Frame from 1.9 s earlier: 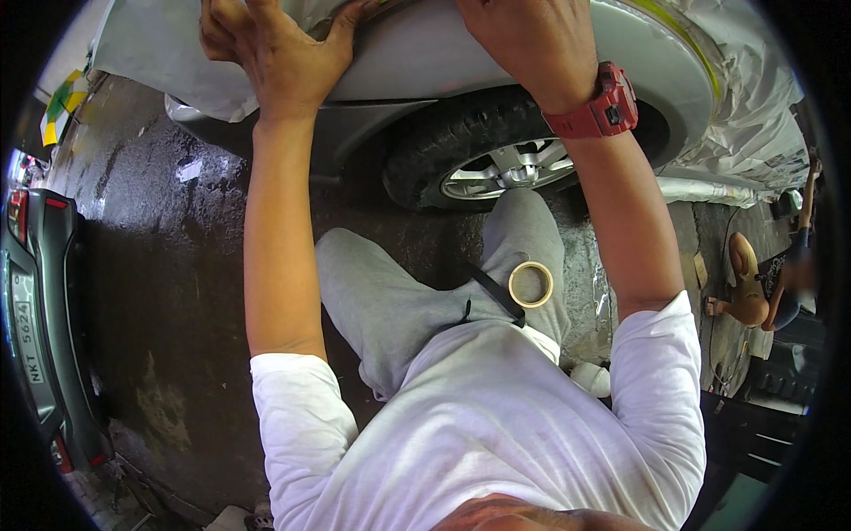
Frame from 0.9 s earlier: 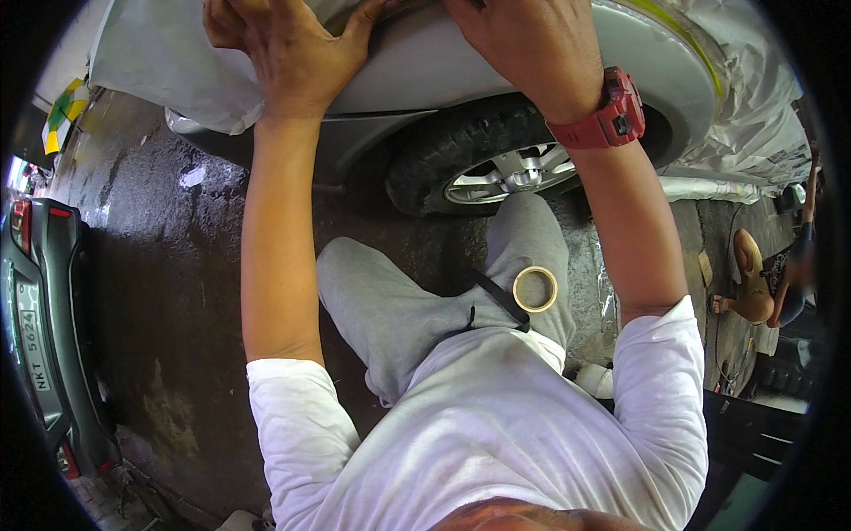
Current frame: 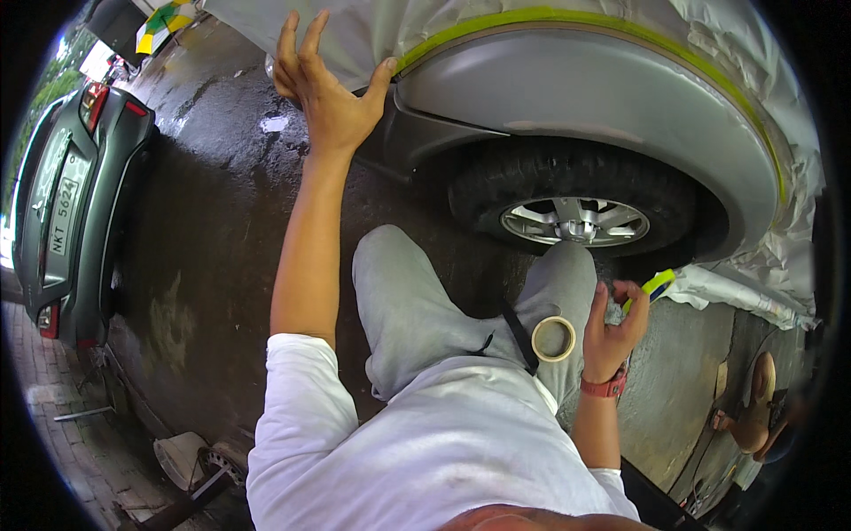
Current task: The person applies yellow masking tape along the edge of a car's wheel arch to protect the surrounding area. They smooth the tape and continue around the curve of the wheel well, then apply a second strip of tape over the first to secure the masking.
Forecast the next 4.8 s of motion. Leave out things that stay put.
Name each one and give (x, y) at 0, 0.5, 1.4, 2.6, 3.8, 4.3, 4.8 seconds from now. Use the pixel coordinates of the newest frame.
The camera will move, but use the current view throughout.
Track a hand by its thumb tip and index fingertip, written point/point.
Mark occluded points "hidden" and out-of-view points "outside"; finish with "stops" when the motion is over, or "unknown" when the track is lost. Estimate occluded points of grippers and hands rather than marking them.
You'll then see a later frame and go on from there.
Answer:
yellow masking tape roll: (649, 291) (637, 291) (525, 250) outside hidden hidden (632, 221)
left hand: (399, 66)/(332, 11) (392, 73)/(333, 12) (509, 249)/(510, 228) (377, 86)/(371, 76) (405, 81)/(399, 75) (405, 81)/(398, 79) (404, 72)/(395, 69)
right hand: (602, 287)/(617, 287) (598, 288)/(607, 289) (514, 284)/(541, 213) (392, 58)/(389, 41) (411, 60)/(411, 46) (404, 50)/(407, 40) (522, 226)/(534, 225)

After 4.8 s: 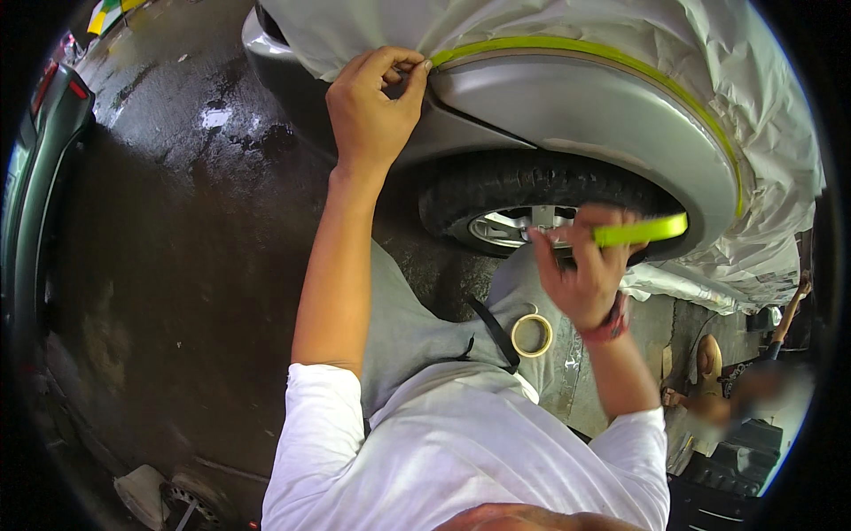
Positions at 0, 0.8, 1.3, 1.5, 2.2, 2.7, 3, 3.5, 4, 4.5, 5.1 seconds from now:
yellow masking tape roll: (641, 231) (569, 268) (508, 280) (487, 288) (603, 37) (593, 1) (596, 5) (598, 4) hidden hidden hidden
left hand: (422, 65)/(414, 60) (418, 49)/(402, 44) (505, 282)/(498, 274) (480, 259)/(473, 256) (425, 63)/(406, 58) (415, 59)/(403, 57) (424, 56)/(413, 54) (431, 48)/(414, 36) (429, 61)/(418, 51) stops
right hand: (536, 233)/(555, 233) (537, 287)/(543, 275) (498, 305)/(511, 251) (495, 293)/(487, 271) (465, 84)/(494, 55) (467, 38)/(476, 16) (469, 37)/(480, 15) (475, 42)/(486, 23) (469, 43)/(473, 21) (472, 43)/(476, 24) (481, 35)/(478, 17)

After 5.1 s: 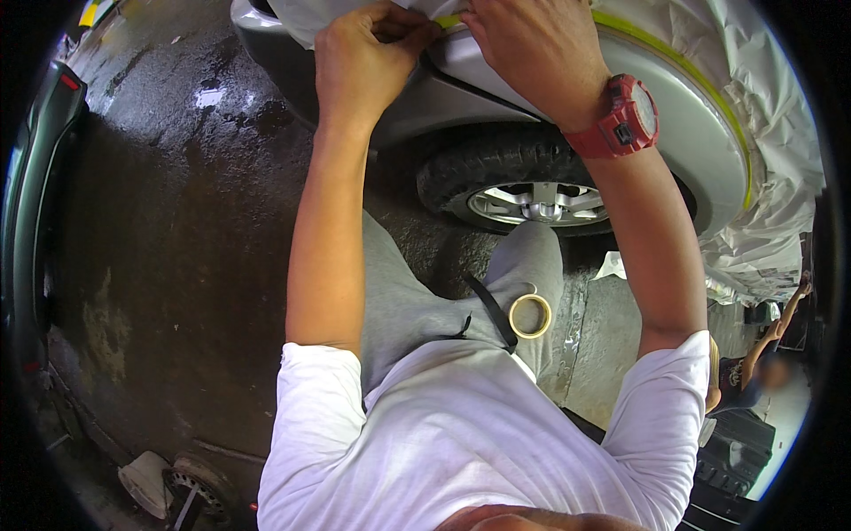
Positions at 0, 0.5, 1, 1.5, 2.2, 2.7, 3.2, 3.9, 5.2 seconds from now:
yellow masking tape roll: hidden hidden (621, 280) (613, 280) (616, 280) (622, 309) (582, 325) (693, 277) (738, 278)
left hand: (432, 30)/(420, 20) (426, 26)/(405, 21) (419, 30)/(417, 20) (465, 7)/outside (389, 24)/(369, 22) (340, 27)/(326, 25) outside (543, 283)/(552, 277) unknown
right hand: (488, 2)/outside (507, 7)/outside (544, 276)/(559, 283) (535, 278)/(550, 275) (542, 287)/(553, 288) (550, 311)/(559, 305) (514, 355)/(523, 335) (691, 233)/(687, 243) (725, 216)/(728, 237)

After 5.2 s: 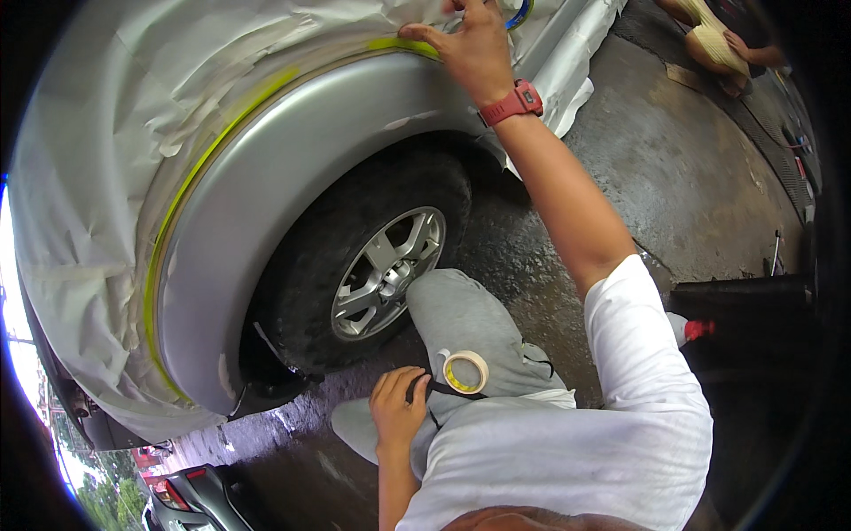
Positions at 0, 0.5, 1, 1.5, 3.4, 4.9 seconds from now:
yellow masking tape roll: (513, 11) outside (430, 1) (326, 13) (431, 337) (431, 337)
beige masking tape roll: (465, 372) (465, 372) (465, 372) (465, 372) (320, 25) outside
right hand: (403, 27)/(451, 11) (356, 39)/(407, 8) (295, 69)/(335, 16) (241, 132)/(243, 79) (265, 178)/(248, 101) (289, 66)/(297, 5)

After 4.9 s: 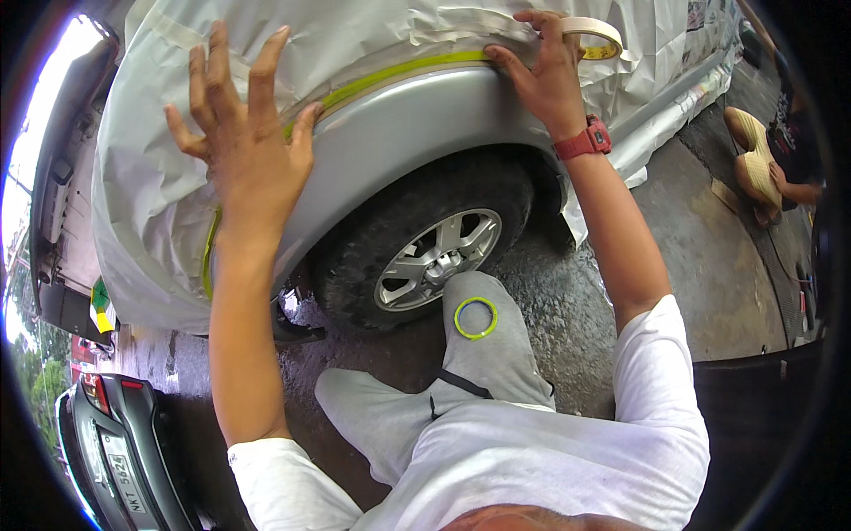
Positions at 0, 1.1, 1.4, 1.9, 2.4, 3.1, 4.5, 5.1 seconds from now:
beige masking tape roll: (586, 40) (514, 46) (419, 211) (414, 251) hidden hidden hidden hidden
left hand: (315, 107)/(291, 30) (307, 124)/(270, 59) (359, 194)/(352, 164) (362, 198)/(367, 198) (325, 103)/(311, 105) (286, 113)/(235, 110) (427, 34)/outside (486, 23)/outside
right hand: (488, 51)/(518, 16) (454, 85)/(486, 31) (430, 248)/(417, 151) (443, 293)/(395, 212) (436, 63)/(461, 61) (418, 53)/(441, 52) (502, 48)/(518, 55) (555, 76)/(563, 67)

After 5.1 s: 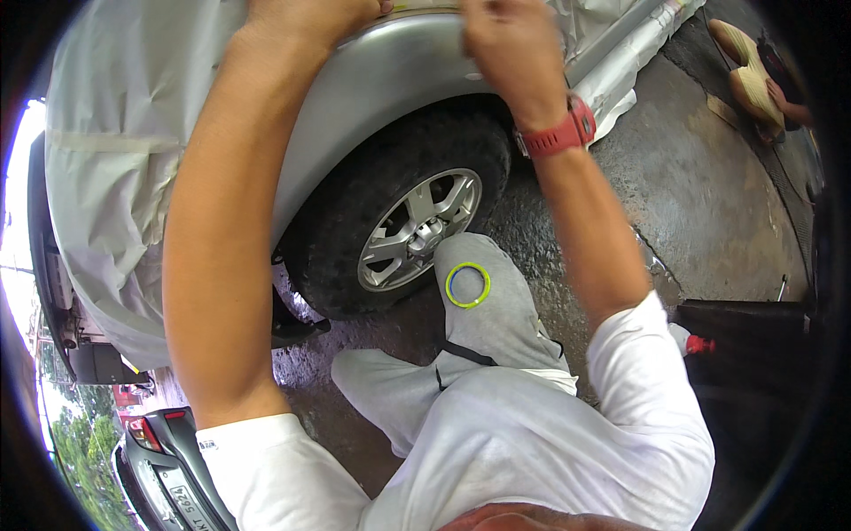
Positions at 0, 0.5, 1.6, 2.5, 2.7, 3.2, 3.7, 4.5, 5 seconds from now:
beige masking tape roll: hidden (525, 175) (150, 226) (123, 212) (126, 248) (245, 338) (175, 206) hidden hidden
left hand: outside outside (193, 275)/(126, 302) (187, 275)/(121, 301) (182, 279)/(126, 307) (236, 335)/(231, 325) (177, 299)/(178, 300) (187, 255)/(112, 290) (174, 244)/(85, 274)
right hand: (474, 8)/outside (535, 145)/(528, 153) (183, 265)/(121, 280) (180, 242)/(97, 257) (154, 269)/(108, 277) (266, 367)/(202, 319) (182, 225)/(177, 203) (148, 230)/(155, 211) (190, 196)/(195, 188)

